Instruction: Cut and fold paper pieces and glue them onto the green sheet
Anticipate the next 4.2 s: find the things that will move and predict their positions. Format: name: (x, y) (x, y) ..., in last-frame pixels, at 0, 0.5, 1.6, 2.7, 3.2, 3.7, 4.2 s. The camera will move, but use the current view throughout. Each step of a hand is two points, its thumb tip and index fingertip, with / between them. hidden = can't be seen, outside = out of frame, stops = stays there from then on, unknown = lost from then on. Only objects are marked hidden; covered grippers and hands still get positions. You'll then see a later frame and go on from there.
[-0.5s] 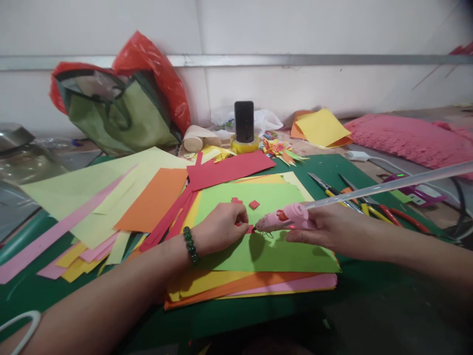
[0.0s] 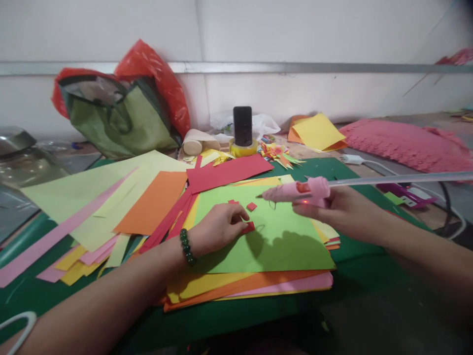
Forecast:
pink hot glue gun: (302, 191) (307, 171) (294, 186) stops
small red paper strip: (250, 227) (250, 210) (245, 201) (248, 203) (249, 205) (255, 195) (258, 187)
left hand: (251, 224)/(249, 226) (254, 209)/(247, 210) (250, 203)/(239, 203) (249, 206)/(249, 209) (250, 207)/(251, 211) (237, 198)/(239, 196) (241, 207)/(235, 198)
right hand: (290, 204)/(290, 212) (297, 177)/(308, 189) (252, 198)/(251, 205) (245, 203)/(253, 201) (245, 204)/(252, 204) (255, 195)/(257, 198) (265, 191)/(259, 187)

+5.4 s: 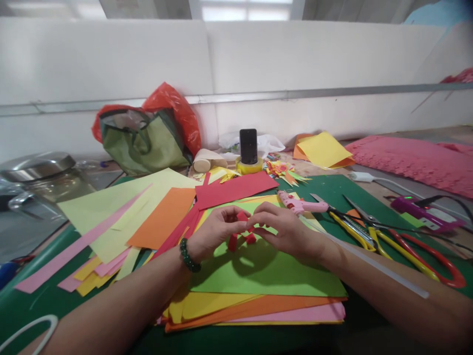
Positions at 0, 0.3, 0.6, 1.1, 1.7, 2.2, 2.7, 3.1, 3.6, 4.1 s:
small red paper strip: (242, 217) (246, 217) (246, 218) (247, 214) (250, 217) (246, 233) (244, 224) (246, 227) (249, 219) (251, 223)
left hand: (256, 224)/(250, 222) (255, 221)/(251, 211) (248, 212)/(246, 210) (251, 218)/(246, 213) (253, 219)/(250, 223) (253, 225)/(244, 235) (248, 216)/(244, 225) (247, 221)/(244, 229) (245, 221)/(240, 227) (247, 230)/(253, 231)
right hand: (255, 226)/(246, 228) (253, 226)/(251, 232) (253, 226)/(251, 233) (254, 225)/(250, 230) (253, 219)/(253, 218) outside/(270, 344) (315, 314)/(297, 310) (259, 218)/(249, 208) (252, 210)/(247, 199) (247, 222)/(249, 207)

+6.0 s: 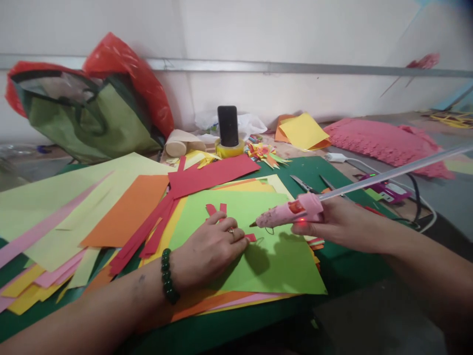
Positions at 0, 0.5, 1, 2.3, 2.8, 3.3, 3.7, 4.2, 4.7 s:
pink hot glue gun: (294, 211) (292, 216) (289, 220) hidden (303, 170) (299, 175) stops
small red paper strip: (250, 238) (250, 238) (250, 238) (251, 238) (249, 237) (249, 237) (243, 238) (230, 229) (221, 211)
left hand: (243, 246)/(249, 244) (243, 246)/(249, 245) (242, 245)/(250, 245) (242, 245)/(248, 245) (241, 241)/(241, 245) (241, 241)/(240, 244) (233, 239)/(226, 242) (222, 217)/(221, 223) (220, 211)/(216, 224)

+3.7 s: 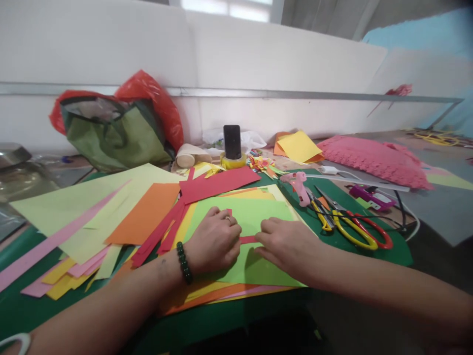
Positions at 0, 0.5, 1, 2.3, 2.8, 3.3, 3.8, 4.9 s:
small red paper strip: (248, 240) (235, 231) (228, 215) (231, 207) (232, 207) (233, 207) (233, 209) (252, 201)
left hand: (239, 239)/(232, 242) (229, 219)/(228, 225) (228, 214)/(224, 226) (232, 204)/(231, 208) (234, 207)/(236, 208) (233, 209)/(237, 211) (236, 211)/(235, 214) (220, 190)/(221, 200)
right hand: (259, 247)/(264, 249) (251, 229)/(252, 233) (256, 236)/(254, 240) (237, 215)/(232, 214) (235, 205)/(238, 211) (236, 205)/(239, 211) (236, 207)/(239, 211) (251, 190)/(245, 191)

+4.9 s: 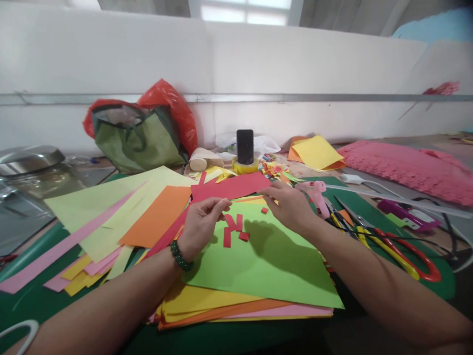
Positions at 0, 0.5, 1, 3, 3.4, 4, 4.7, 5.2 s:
pink hot glue gun: (317, 195) (317, 195) (317, 195) (335, 180) (303, 240) (289, 243) stops
small red paper strip: (239, 223) (238, 224) hidden (248, 249) stops
left hand: (231, 198)/(232, 208) (233, 223)/(238, 221) (231, 219)/(233, 223) (244, 243)/(246, 250) stops
right hand: (263, 198)/(257, 199) (240, 229)/(240, 223) (244, 226)/(247, 222) (321, 190)/(343, 199) (299, 257)/(288, 244) (282, 257)/(290, 262) (282, 257)/(299, 268) (282, 256)/(288, 261)

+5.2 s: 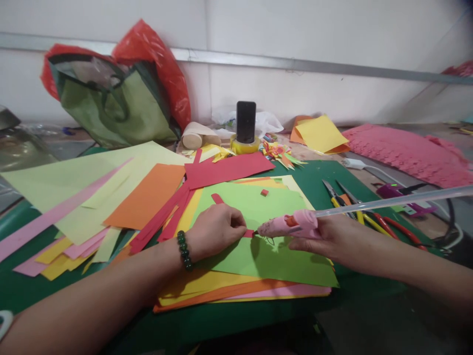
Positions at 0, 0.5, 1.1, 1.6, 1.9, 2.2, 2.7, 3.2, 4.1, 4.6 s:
pink hot glue gun: (293, 226) (331, 159) (308, 171) (312, 173) stops
small red paper strip: (248, 234) (248, 215) (232, 189) (233, 186) (228, 184) (233, 189) (237, 192) stops
left hand: (242, 229)/(243, 235) (252, 209)/(250, 211) (244, 193)/(232, 192) (243, 191)/(232, 191) (236, 187)/(228, 187) (241, 191)/(232, 195) (243, 194)/(237, 198) (244, 193)/(239, 195) (243, 194)/(242, 196) (245, 196)/(242, 199)
right hand: (284, 240)/(289, 244) (311, 169)/(320, 180) (309, 190)/(327, 196) (252, 200)/(234, 194) (236, 195)/(228, 192) (241, 196)/(238, 198) (241, 195)/(245, 201) (238, 193)/(244, 196) (240, 190)/(246, 196) (241, 192)/(249, 189)

